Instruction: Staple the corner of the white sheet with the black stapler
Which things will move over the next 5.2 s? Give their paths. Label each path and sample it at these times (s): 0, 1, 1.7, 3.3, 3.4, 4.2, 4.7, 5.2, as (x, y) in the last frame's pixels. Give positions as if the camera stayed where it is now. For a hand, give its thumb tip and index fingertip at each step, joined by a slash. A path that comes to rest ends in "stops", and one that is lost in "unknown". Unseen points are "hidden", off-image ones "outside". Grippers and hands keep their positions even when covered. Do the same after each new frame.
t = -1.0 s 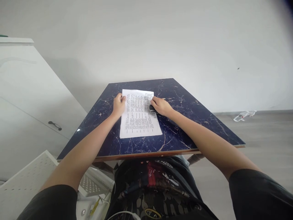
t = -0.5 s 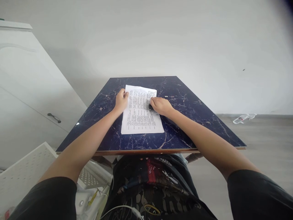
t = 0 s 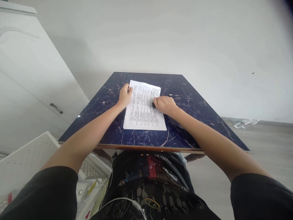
white printed sheet: (144, 106) (144, 113) (167, 120) (118, 117) (125, 118) (148, 117) stops
black stapler: (155, 105) (163, 102) (173, 115) (122, 110) (129, 111) (151, 110) (148, 102) (148, 102)
left hand: (131, 89)/(132, 91) (134, 102)/(130, 94) (130, 94)/(128, 94) (101, 91)/(102, 90) (100, 91)/(102, 90) (138, 108)/(142, 104) stops
right hand: (154, 99)/(158, 108) (156, 96)/(159, 99) (164, 110)/(163, 109) (122, 105)/(115, 101) (129, 107)/(121, 102) (155, 117)/(153, 112) (152, 104)/(150, 101) (154, 96)/(150, 101)

